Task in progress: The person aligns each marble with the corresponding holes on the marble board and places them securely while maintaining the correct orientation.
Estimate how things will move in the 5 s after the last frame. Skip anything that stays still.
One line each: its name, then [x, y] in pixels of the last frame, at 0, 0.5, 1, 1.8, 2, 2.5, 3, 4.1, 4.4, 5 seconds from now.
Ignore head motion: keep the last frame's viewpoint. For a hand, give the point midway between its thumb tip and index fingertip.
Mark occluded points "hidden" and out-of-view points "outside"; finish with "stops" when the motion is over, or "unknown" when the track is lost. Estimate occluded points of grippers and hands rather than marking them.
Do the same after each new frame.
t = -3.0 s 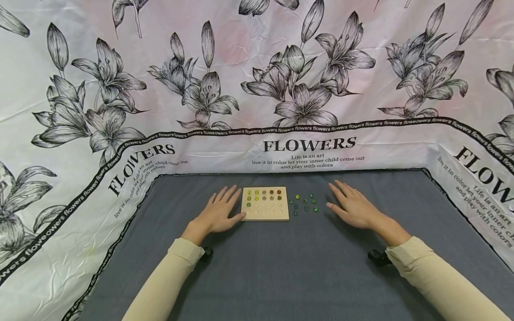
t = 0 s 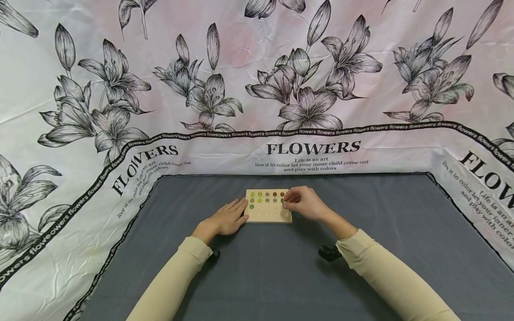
green glass marble: [284, 205] [271, 208] [260, 212] [252, 213] stops
right hand: [287, 204] [274, 207] [263, 212] [255, 212] [255, 212] [257, 213] [270, 212] [304, 208] [311, 209] [314, 211]

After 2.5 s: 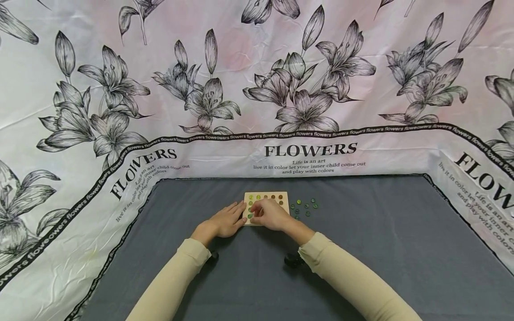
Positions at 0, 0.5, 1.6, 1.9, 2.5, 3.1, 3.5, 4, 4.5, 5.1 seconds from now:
dark green glass marble: [308, 214] [308, 214] [308, 214] [308, 214] [308, 214] [307, 214] [308, 213] [305, 213] [297, 211] [287, 211]
right hand: [254, 215] [267, 213] [301, 210] [308, 210] [311, 212] [310, 213] [310, 213] [307, 212] [299, 210] [290, 211]

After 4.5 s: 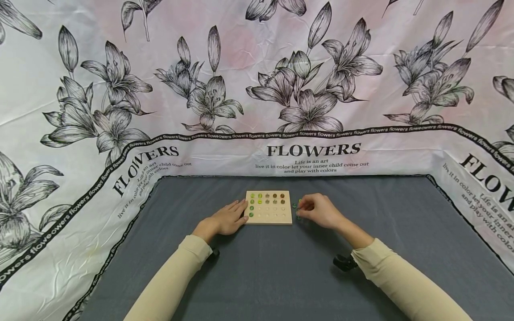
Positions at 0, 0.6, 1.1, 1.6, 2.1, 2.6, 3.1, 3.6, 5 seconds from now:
dark green glass marble: [299, 211] [288, 212] [280, 211] [273, 212] [267, 210] [263, 209] [261, 207] stops
right hand: [301, 211] [291, 211] [283, 212] [276, 212] [270, 209] [267, 209] [265, 206] [263, 206] [274, 214]

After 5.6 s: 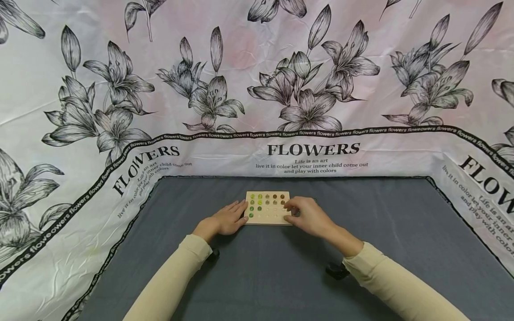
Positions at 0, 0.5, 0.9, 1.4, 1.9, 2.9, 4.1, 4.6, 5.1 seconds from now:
green glass marble: [317, 205] [317, 205] [317, 205] [317, 205] [317, 205] [317, 205] [316, 208] [313, 207] [304, 206]
right hand: [287, 213] [299, 211] [309, 209] [318, 205] [322, 203] [319, 204] [319, 206] [314, 206] [307, 204]

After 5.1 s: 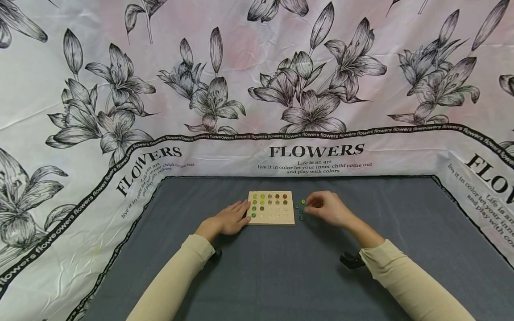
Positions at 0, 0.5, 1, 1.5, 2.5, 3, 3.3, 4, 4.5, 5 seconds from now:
green glass marble: [306, 209] [299, 208] [291, 208] [281, 210] [268, 215] [264, 216] stops
right hand: [309, 207] [301, 207] [294, 207] [284, 209] [271, 215] [268, 214] [266, 215] [265, 215] [272, 217] [284, 220]

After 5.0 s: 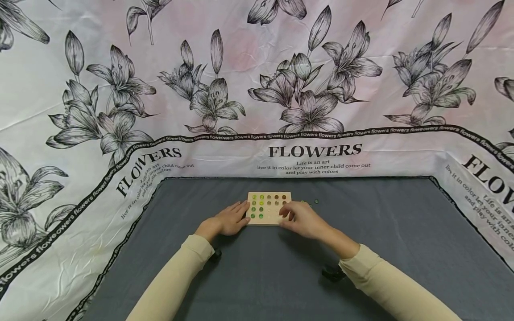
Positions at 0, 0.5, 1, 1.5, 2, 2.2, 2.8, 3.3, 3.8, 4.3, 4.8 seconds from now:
green glass marble: [316, 202] [316, 202] [316, 202] [316, 202] [316, 202] [316, 202] [316, 202] [316, 203] [316, 203] [310, 202] [301, 204]
right hand: [284, 219] [300, 218] [314, 213] [323, 202] [322, 199] [321, 198] [318, 200] [319, 201] [319, 200] [313, 200] [304, 202]

